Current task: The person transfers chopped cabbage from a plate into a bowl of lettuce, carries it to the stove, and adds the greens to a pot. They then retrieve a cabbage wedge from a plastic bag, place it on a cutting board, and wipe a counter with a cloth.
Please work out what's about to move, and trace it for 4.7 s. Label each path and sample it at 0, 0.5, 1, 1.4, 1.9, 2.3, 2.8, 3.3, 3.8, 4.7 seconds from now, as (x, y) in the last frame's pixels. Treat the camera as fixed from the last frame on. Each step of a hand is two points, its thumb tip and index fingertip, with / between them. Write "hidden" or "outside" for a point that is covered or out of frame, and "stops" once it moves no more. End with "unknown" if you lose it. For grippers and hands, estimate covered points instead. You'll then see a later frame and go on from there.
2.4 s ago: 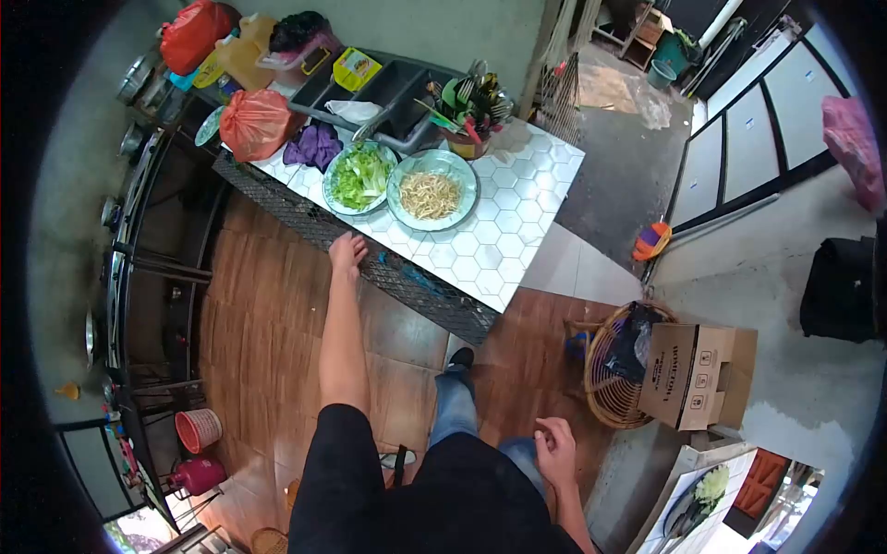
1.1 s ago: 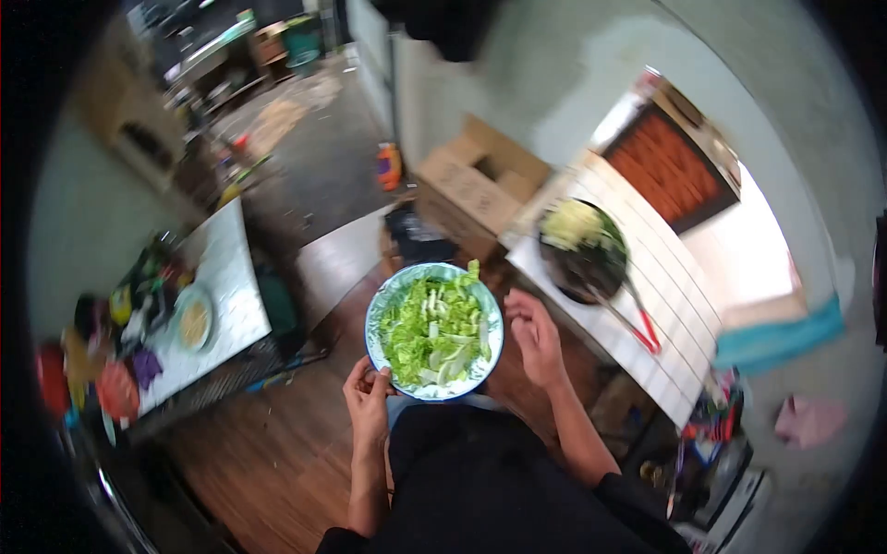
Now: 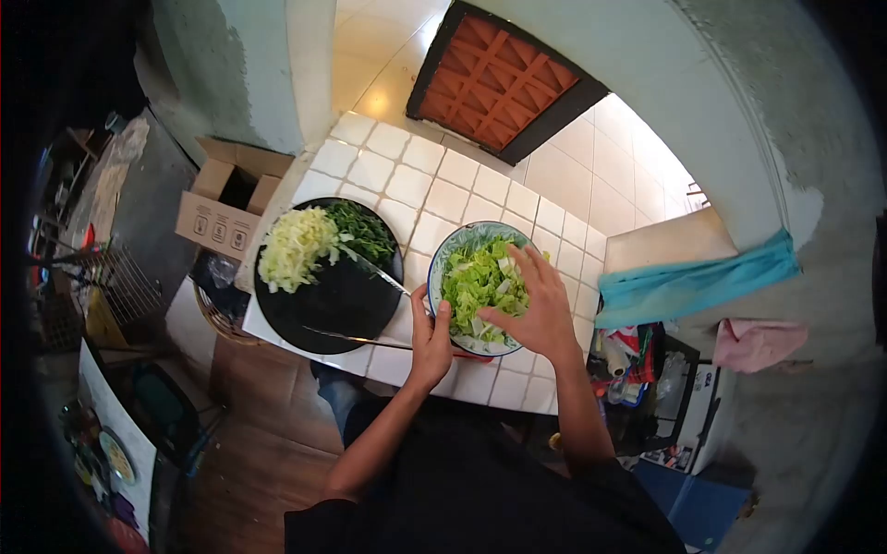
patterned bowl of chopped lettuce: (485, 288) (495, 255) (494, 254) (495, 250) (494, 252) (495, 252) (500, 251) stops
left hand: (439, 303)/(433, 287) (463, 270)/(457, 259) (466, 270)/(457, 259) (487, 274)/(467, 263) (487, 280)/(462, 269) (477, 285)/(463, 275) (480, 285)/(465, 272) (486, 328)/(465, 313) (325, 398)/(333, 395) (300, 259)/(272, 222)
right hand: (497, 306)/(517, 259) (512, 258)/(509, 237) (509, 261)/(504, 237) (515, 259)/(506, 239) (518, 253)/(515, 245) (515, 253)/(512, 246) (557, 250)/(555, 243) (549, 283)/(546, 279) (438, 328)/(434, 318) (311, 235)/(284, 215)

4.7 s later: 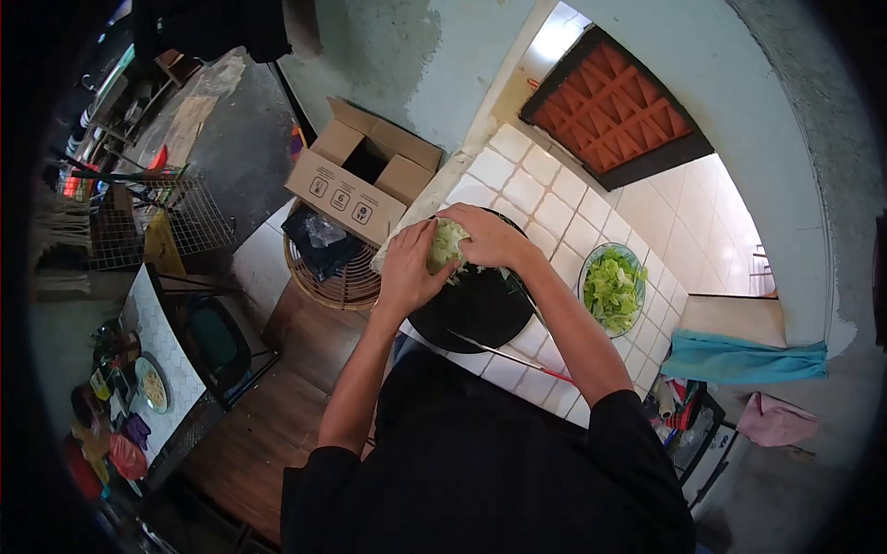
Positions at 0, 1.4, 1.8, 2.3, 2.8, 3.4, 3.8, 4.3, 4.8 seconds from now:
left hand: (455, 264)/(433, 221) (407, 235)/(408, 224) (419, 250)/(419, 231) (444, 265)/(433, 227) (449, 268)/(437, 231) (446, 275)/(425, 238) (430, 267)/(416, 238) (400, 270)/(394, 258) (458, 289)/(450, 286)
right hand: (468, 242)/(441, 214) (485, 232)/(473, 214) (504, 236)/(493, 217) (524, 317)/(537, 289) (522, 299)/(528, 280) (492, 267)/(510, 269) (486, 268)/(495, 262) (530, 299)/(537, 290) (553, 354)/(562, 344)

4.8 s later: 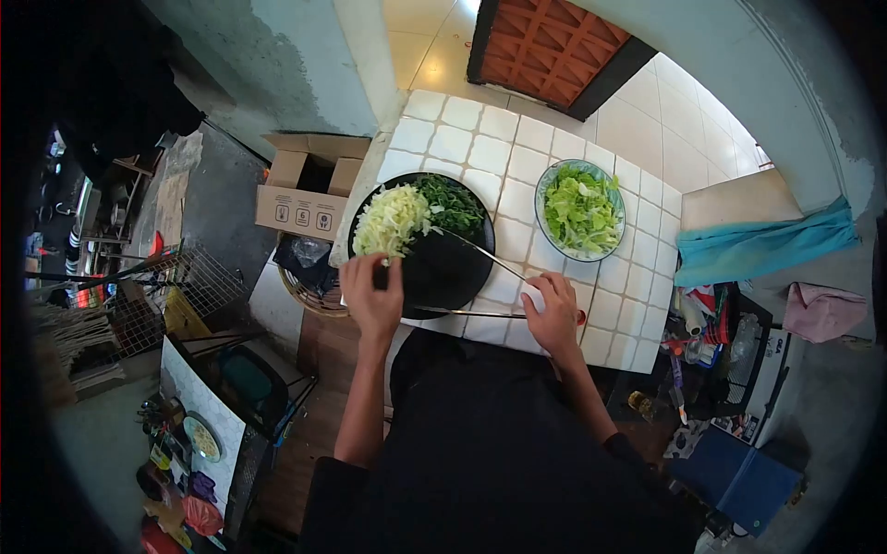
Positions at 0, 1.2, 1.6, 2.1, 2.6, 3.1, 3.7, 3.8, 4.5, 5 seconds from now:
patterned bowl of chopped lettuce: (579, 211) (579, 211) (579, 211) (579, 211) (579, 211) (579, 211) (573, 198) (576, 198) (377, 433) (313, 537)
metal tongs with red handle: (502, 289) (522, 288) (518, 287) (520, 292) (523, 283) stops
left hand: (394, 259)/(384, 259) (395, 286)/(392, 290) (432, 320)/(429, 317) (426, 373)/(424, 372) (366, 463)/(352, 456) (410, 426)/(392, 409) (465, 391)/(459, 374) (460, 399)/(454, 383) (343, 470)/(351, 432) outside/(322, 541)
right hand: (527, 296)/(533, 283) (551, 323)/(556, 294) (553, 315)/(559, 284) (549, 323)/(562, 285) (437, 366)/(428, 361) (606, 238)/(612, 226) (598, 230)/(598, 212) (600, 232)/(603, 211) (439, 422)/(422, 390) outside/(287, 551)

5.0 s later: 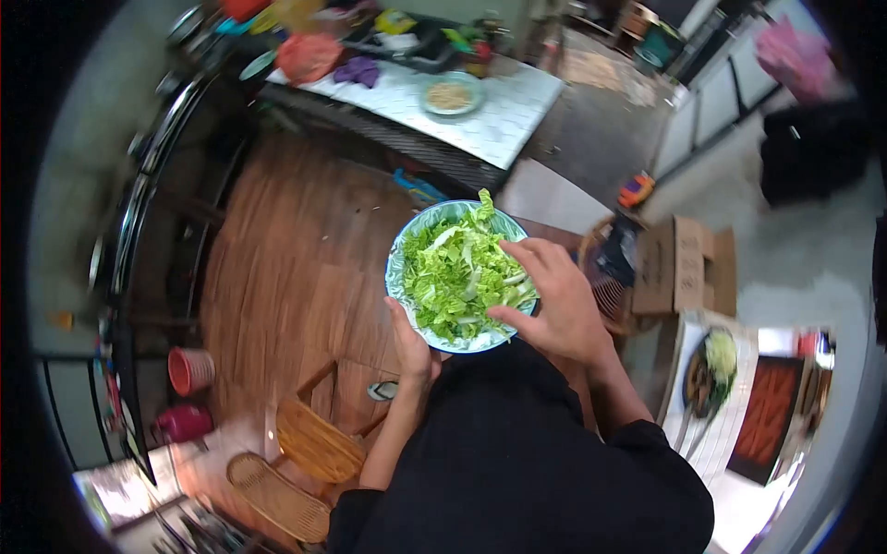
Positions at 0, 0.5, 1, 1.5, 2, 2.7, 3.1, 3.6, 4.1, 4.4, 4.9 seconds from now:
patterned bowl of chopped lettuce: (462, 276) (315, 192) (222, 169) (166, 170) (154, 164) (131, 167) (129, 163) (129, 159) (128, 165) stops
handful of chopped lettuce: hidden hidden hidden hidden hidden hidden (115, 152) (116, 144) (131, 134) (140, 144) (129, 141)
left hand: (387, 297)/(419, 275) (279, 238)/(299, 217) (204, 210)/(215, 196) (153, 201)/(164, 191) (144, 190)/(152, 185) (122, 188)/(130, 184) (121, 182)/(128, 177) (122, 177)/(129, 174) (122, 180)/(129, 181) stops
right hand: (498, 308)/(513, 247) (330, 198)/(310, 180) (219, 171)/(199, 161) (168, 166)/(157, 172) (144, 155)/(138, 160) (128, 161)/(123, 166) (121, 154)/(118, 157) (121, 148)/(120, 151) (134, 137)/(133, 139) (144, 145)/(142, 147) (121, 147)/(120, 149)

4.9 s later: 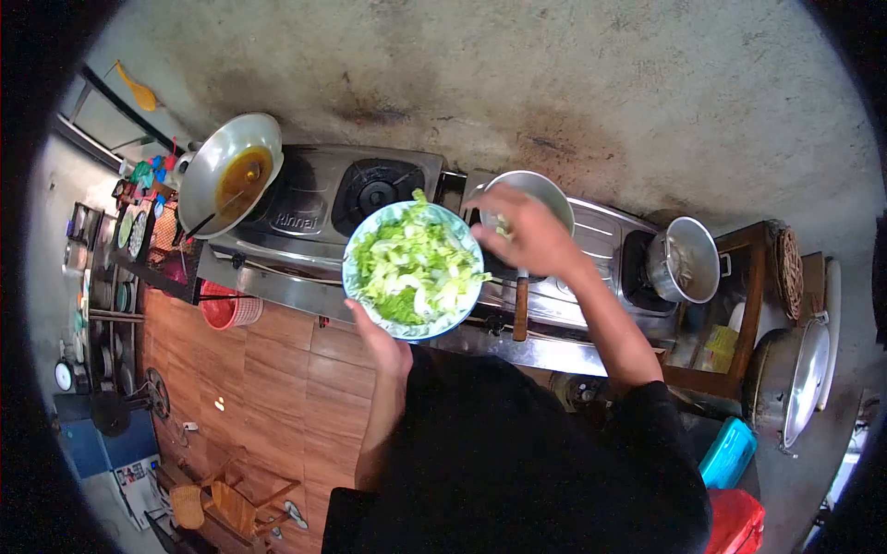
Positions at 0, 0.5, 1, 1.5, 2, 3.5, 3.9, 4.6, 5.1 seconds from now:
patterned bowl of chopped lettuce: (413, 270) (433, 276) (436, 274) (433, 272) (435, 276) (440, 284) (439, 288) (429, 285) (432, 285)
left hand: (346, 301)/(369, 275) (366, 299)/(389, 277) (367, 299)/(390, 275) (362, 300)/(386, 275) (366, 302)/(390, 278) (372, 308)/(395, 288) (375, 311)/(391, 292) (361, 315)/(385, 290) (365, 313)/(387, 289)
right hand: (481, 232)/(477, 206) (432, 298)/(405, 257) (433, 308)/(420, 301) (524, 209)/(523, 201) (423, 270)/(410, 246) (388, 275)/(404, 245) (402, 262)/(399, 254) (534, 205)/(527, 194) (443, 256)/(439, 225)

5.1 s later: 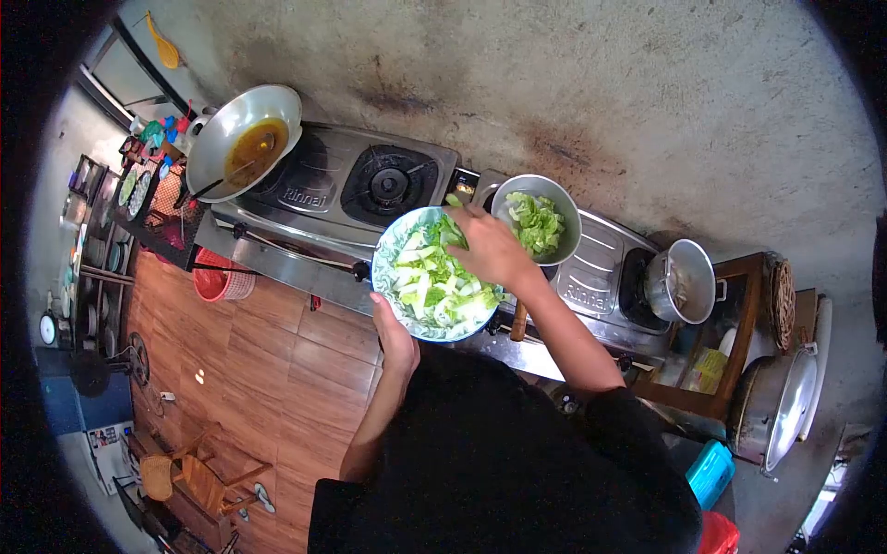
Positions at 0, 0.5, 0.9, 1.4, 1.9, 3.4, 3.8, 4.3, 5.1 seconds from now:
pinch of pale lettuce pieces: hidden hidden hidden hidden hidden hidden (440, 285) (503, 236) (526, 210)
right hand: (453, 244)/(453, 214) (459, 234)/(452, 222) (454, 218)/(449, 205) (459, 254)/(451, 237) (451, 260)/(450, 254) (458, 273)/(456, 265) (446, 293)/(438, 282) (508, 233)/(507, 223) (434, 297)/(410, 275)

